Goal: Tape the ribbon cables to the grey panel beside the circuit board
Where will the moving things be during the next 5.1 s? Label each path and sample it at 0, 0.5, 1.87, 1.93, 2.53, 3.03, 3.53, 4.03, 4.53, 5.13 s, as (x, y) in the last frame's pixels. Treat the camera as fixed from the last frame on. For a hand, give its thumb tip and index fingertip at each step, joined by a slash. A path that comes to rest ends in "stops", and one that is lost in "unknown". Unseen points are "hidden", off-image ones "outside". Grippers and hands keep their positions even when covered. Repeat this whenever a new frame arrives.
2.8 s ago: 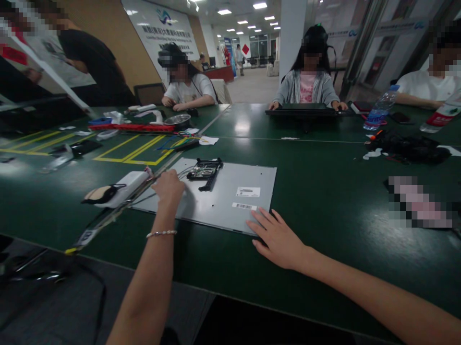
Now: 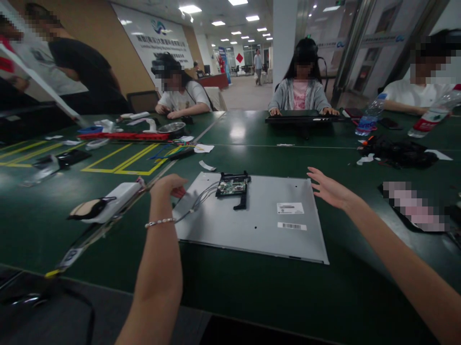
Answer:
grey metal display panel: (251, 214) (259, 217) (300, 229) (303, 229) (313, 230) (320, 232) (316, 232) stops
circuit board in black bracket with cables: (233, 189) (239, 194) (275, 201) (277, 202) (286, 201) (292, 202) (292, 201) (292, 201) (300, 207) (311, 215)
left hand: (188, 183)/(185, 193) (196, 195)/(194, 199) (229, 200)/(221, 211) (230, 200)/(222, 212) (236, 202)/(231, 213) (242, 203)/(237, 214) (242, 202)/(235, 212) (281, 217)/(280, 181) (291, 223)/(291, 184) (302, 234)/(302, 193)
right hand: (308, 173)/(308, 168) (325, 182)/(321, 176) (377, 194)/(372, 185) (377, 194)/(373, 185) (390, 191)/(386, 182) (377, 194)/(383, 182) (364, 206)/(363, 193) stops

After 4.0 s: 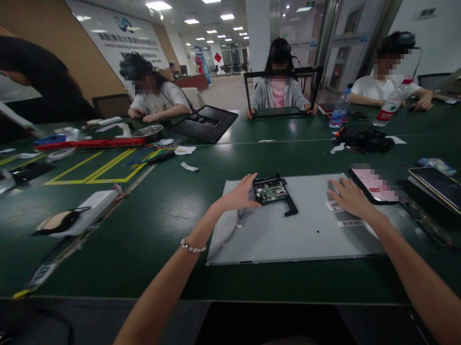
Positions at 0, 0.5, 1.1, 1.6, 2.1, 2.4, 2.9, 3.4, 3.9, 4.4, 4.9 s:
circuit board in black bracket with cables: (272, 192) (279, 196) (289, 203) stops
left hand: (260, 206)/(257, 174) (269, 210)/(267, 176) (278, 218)/(277, 183) (274, 222)/(275, 184) (228, 177)/(227, 168) (204, 178)/(202, 173) (200, 177)/(200, 173) (191, 176)/(191, 174) (197, 175)/(198, 175) (196, 175)/(197, 175) (189, 176)/(191, 174)

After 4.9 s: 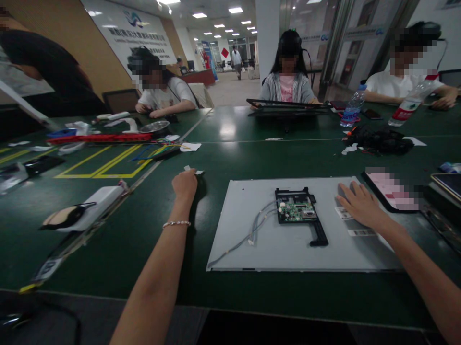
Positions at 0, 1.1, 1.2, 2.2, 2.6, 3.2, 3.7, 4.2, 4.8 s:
strip of pale grey tape: (193, 171) (193, 169) (213, 162) (288, 185) (288, 186) (290, 186) (295, 187) stops
left hand: (193, 174)/(195, 172) (203, 168)/(204, 170) (213, 163)/(214, 164) (286, 190)/(286, 190) (285, 191)/(288, 190) (286, 189)/(290, 189) (293, 190)/(296, 192) (295, 191)/(299, 192) (247, 172)/(252, 170)
right hand: (340, 198)/(341, 187) (340, 198)/(342, 186) (340, 198)/(341, 186) (332, 196)/(329, 183) (311, 223)/(301, 197) unknown

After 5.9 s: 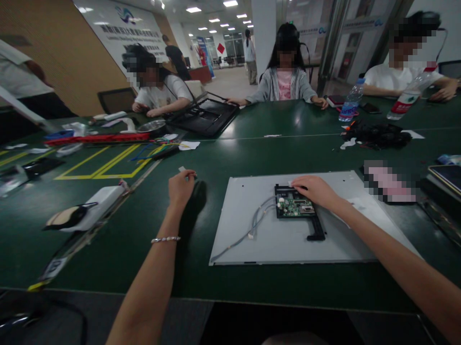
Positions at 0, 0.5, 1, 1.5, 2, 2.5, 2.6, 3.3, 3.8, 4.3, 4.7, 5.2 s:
strip of pale grey tape: (187, 173) (186, 173) (187, 174) (185, 172) (230, 177) (257, 213) (257, 213) (261, 218) (260, 215) (260, 218) stops
left hand: (192, 176)/(196, 174) (185, 177)/(188, 174) (195, 180)/(190, 174) (189, 178)/(191, 176) (226, 183)/(229, 184) (261, 234)/(270, 226) (263, 233)/(271, 225) (257, 232)/(265, 216) (260, 230)/(265, 216) stops
right hand: (295, 187)/(289, 188) (300, 188)/(295, 190) (305, 187)/(299, 186) (314, 192)/(307, 191) (311, 196)/(303, 193) (299, 211)/(288, 203) (297, 215)/(284, 206) (276, 255)/(262, 237) (277, 256)/(265, 239) (278, 256)/(268, 242) (280, 255)/(270, 243) (328, 187)/(323, 175)

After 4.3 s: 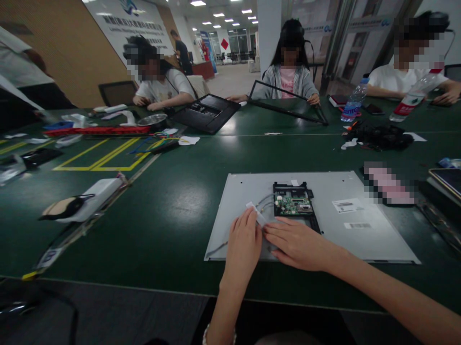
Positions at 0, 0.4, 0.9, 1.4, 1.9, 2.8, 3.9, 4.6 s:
grey metal display panel: (300, 215) (300, 215) (300, 215) (300, 215) (299, 214) (282, 212) (235, 207) (217, 199)
circuit board in black bracket with cables: (293, 202) (293, 202) (293, 202) (293, 202) (293, 201) (276, 200) (231, 196) (213, 190)
strip of pale grey tape: (295, 183) (295, 183) (295, 183) (295, 183) (295, 183) (280, 181) (241, 180) (224, 175)
strip of pale grey tape: (256, 215) (257, 214) (259, 216) (259, 215) (258, 215) (241, 212) (195, 207) (180, 199)
left hand: (256, 227)/(260, 214) (257, 228)/(259, 214) (257, 227)/(259, 215) (253, 226)/(257, 217) (251, 227)/(254, 216) (247, 226)/(234, 206) (325, 255)/(310, 226) (286, 236)/(279, 217)
right hand: (273, 254)/(264, 239) (275, 253)/(266, 241) (326, 186)/(322, 174) (360, 190)/(365, 193) (362, 189)/(367, 194) (344, 194)/(344, 195) (318, 208)/(307, 204) (305, 216)/(293, 203)

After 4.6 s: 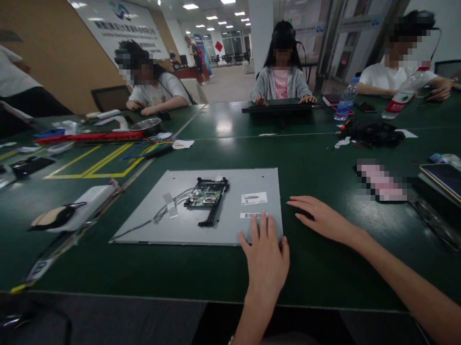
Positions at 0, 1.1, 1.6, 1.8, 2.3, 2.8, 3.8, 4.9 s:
grey metal display panel: (210, 203) (187, 195) (186, 197) (186, 197) (186, 197) (186, 197) (186, 197) (193, 202)
circuit board in black bracket with cables: (206, 195) (183, 188) (183, 185) (181, 181) (179, 176) (177, 177) (177, 177) (183, 179)
strip of pale grey tape: (217, 178) (194, 173) (194, 172) (190, 168) (188, 163) (186, 163) (183, 157) (184, 161)
strip of pale grey tape: (171, 205) (148, 197) (146, 196) (146, 196) (146, 196) (145, 193) (181, 156) (183, 160)
left hand: (281, 238)/(273, 218) (238, 228)/(229, 213) (192, 197)/(187, 186) (193, 185)/(189, 177) (193, 179)/(186, 171) (148, 195)/(145, 192) (184, 163)/(185, 163) (167, 171)/(151, 175)

